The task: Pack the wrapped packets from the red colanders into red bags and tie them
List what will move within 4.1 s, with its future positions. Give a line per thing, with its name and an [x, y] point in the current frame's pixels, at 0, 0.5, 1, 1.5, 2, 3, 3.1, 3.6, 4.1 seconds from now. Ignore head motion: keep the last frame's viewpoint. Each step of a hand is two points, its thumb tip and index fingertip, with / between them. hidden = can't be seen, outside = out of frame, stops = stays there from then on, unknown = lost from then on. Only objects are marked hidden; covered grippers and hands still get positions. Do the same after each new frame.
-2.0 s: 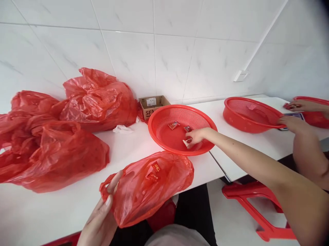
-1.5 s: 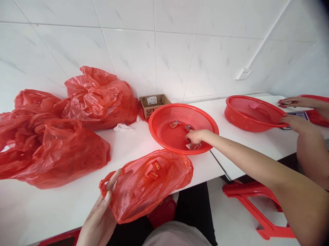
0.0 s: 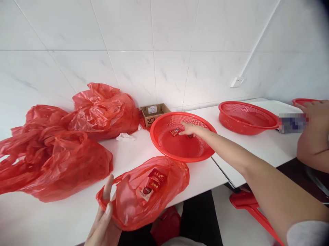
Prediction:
red plastic bag: [147, 191] [146, 190] [147, 190] [147, 192] [143, 196] [126, 194] [139, 199] [141, 179] [147, 198]
red plastic colander: [184, 137] [184, 137] [184, 137] [184, 137] [187, 144] [195, 127] stops
dark red wrapped packets: [176, 132] [178, 141] [177, 144] [145, 193] [145, 193] hidden hidden hidden hidden
left hand: [109, 196]/[109, 177] [112, 193]/[111, 174] [111, 193]/[112, 176] [112, 192]/[111, 175] [110, 187]/[110, 175] unknown
right hand: [178, 134]/[180, 121] [178, 141]/[174, 138] [181, 150]/[176, 146] [156, 168]/[151, 150] [185, 175]/[178, 171] [203, 129]/[201, 124] [194, 130]/[191, 127] [179, 118]/[174, 112] [155, 150]/[143, 151]

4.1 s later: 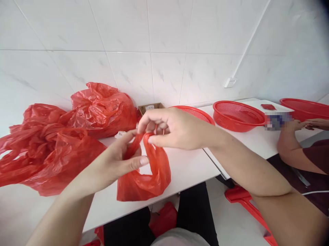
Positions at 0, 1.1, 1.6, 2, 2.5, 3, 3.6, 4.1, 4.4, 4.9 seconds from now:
red plastic bag: [145, 176] [147, 168] [154, 166] [148, 169] [149, 182] [145, 171] [143, 186] [140, 187] [142, 189] [138, 191]
left hand: [145, 154]/[148, 133] [137, 149]/[144, 147] [127, 179]/[129, 188] [119, 184]/[132, 187] [142, 162]/[142, 174] [142, 169]/[141, 167] [140, 164]/[138, 158] [134, 168]/[140, 163] [136, 168]/[142, 166] [135, 170]/[138, 165]
right hand: [152, 137]/[142, 137] [146, 147]/[138, 143] [162, 135]/[164, 142] [156, 135]/[157, 142] [140, 151]/[137, 148] [155, 163]/[152, 159] [145, 167]/[144, 162] [147, 165]/[147, 167] [145, 168]/[144, 160] [142, 167]/[142, 165]

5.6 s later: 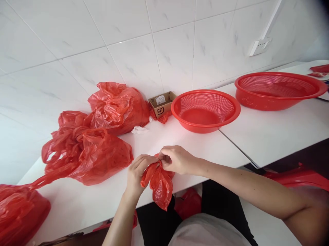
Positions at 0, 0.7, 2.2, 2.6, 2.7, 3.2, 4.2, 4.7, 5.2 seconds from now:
red plastic bag: [160, 184] [160, 180] outside outside hidden hidden hidden hidden hidden
red plastic bag: hidden hidden hidden hidden hidden [62, 130] [180, 142] [183, 155] [181, 155]
crumpled red plastic bag: hidden hidden hidden hidden hidden [50, 127] [144, 160] [150, 152] [127, 145]
left hand: [156, 164]/[160, 161] [142, 163]/[145, 165] unknown
right hand: [164, 161]/[162, 162] [163, 168]/[161, 161] [174, 178]/[173, 181] [174, 178]/[173, 181] [174, 178]/[173, 181] [174, 178]/[172, 183] [178, 146]/[178, 147] [180, 155]/[179, 157] [179, 156]/[180, 159]

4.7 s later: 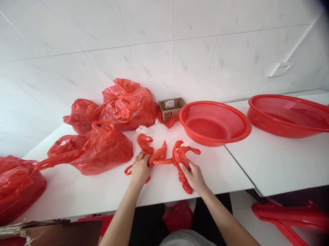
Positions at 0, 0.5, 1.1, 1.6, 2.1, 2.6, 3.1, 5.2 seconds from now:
red plastic colander: [289, 115] [289, 115] [289, 115] [289, 115] [289, 115] [289, 115] [289, 115] [173, 116]
red plastic bag: [184, 164] [182, 164] [180, 164] [185, 167] [167, 157] [165, 174] [166, 180] hidden
crumpled red plastic bag: [151, 154] [130, 142] [101, 126] hidden hidden hidden hidden hidden
right hand: [181, 164]/[179, 166] [180, 165]/[180, 168] [180, 164]/[183, 170] [183, 170]/[177, 169] [197, 164]/[194, 161] [192, 177]/[192, 180] [181, 187]/[180, 181] [178, 142]/[169, 140]

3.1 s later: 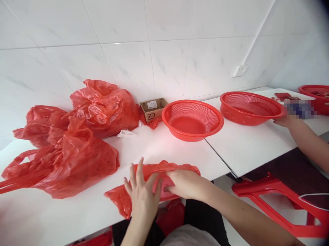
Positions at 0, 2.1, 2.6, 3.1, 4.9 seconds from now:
red plastic colander: [251, 108] [154, 117] [193, 125] [198, 130] [198, 130]
red plastic bag: [154, 183] hidden [164, 206] [163, 207] [164, 178]
small wrapped packets: hidden [178, 134] [178, 134] [178, 134] [163, 133]
right hand: [170, 186]/[168, 181] [163, 142]/[153, 141] [189, 143]/[182, 138] [174, 139]/[169, 125] [163, 139]/[156, 135]

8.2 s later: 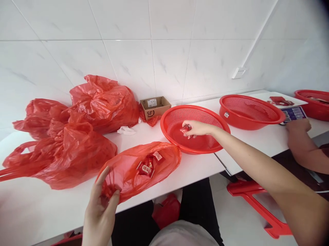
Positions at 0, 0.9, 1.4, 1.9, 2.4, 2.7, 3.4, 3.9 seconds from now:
red plastic bag: [139, 169] [141, 169] [140, 169] [138, 173] [126, 171] [131, 161] [140, 168] [139, 164]
red and white wrapped candy: [186, 129] [147, 170] [147, 170] [147, 170] hidden hidden hidden hidden
left hand: [121, 184]/[109, 167] [119, 183]/[109, 167] [119, 177]/[108, 165] [115, 205]/[117, 193] [29, 138]/[58, 140] [65, 146]/[81, 135] [132, 124]/[128, 139] [139, 148]/[141, 149]
right hand: [185, 137]/[183, 132] [185, 148]/[180, 140] [190, 161]/[184, 154] [174, 162]/[171, 155] [168, 102]/[166, 95] [167, 98]/[166, 92] [128, 120]/[120, 115] [138, 126]/[132, 122]

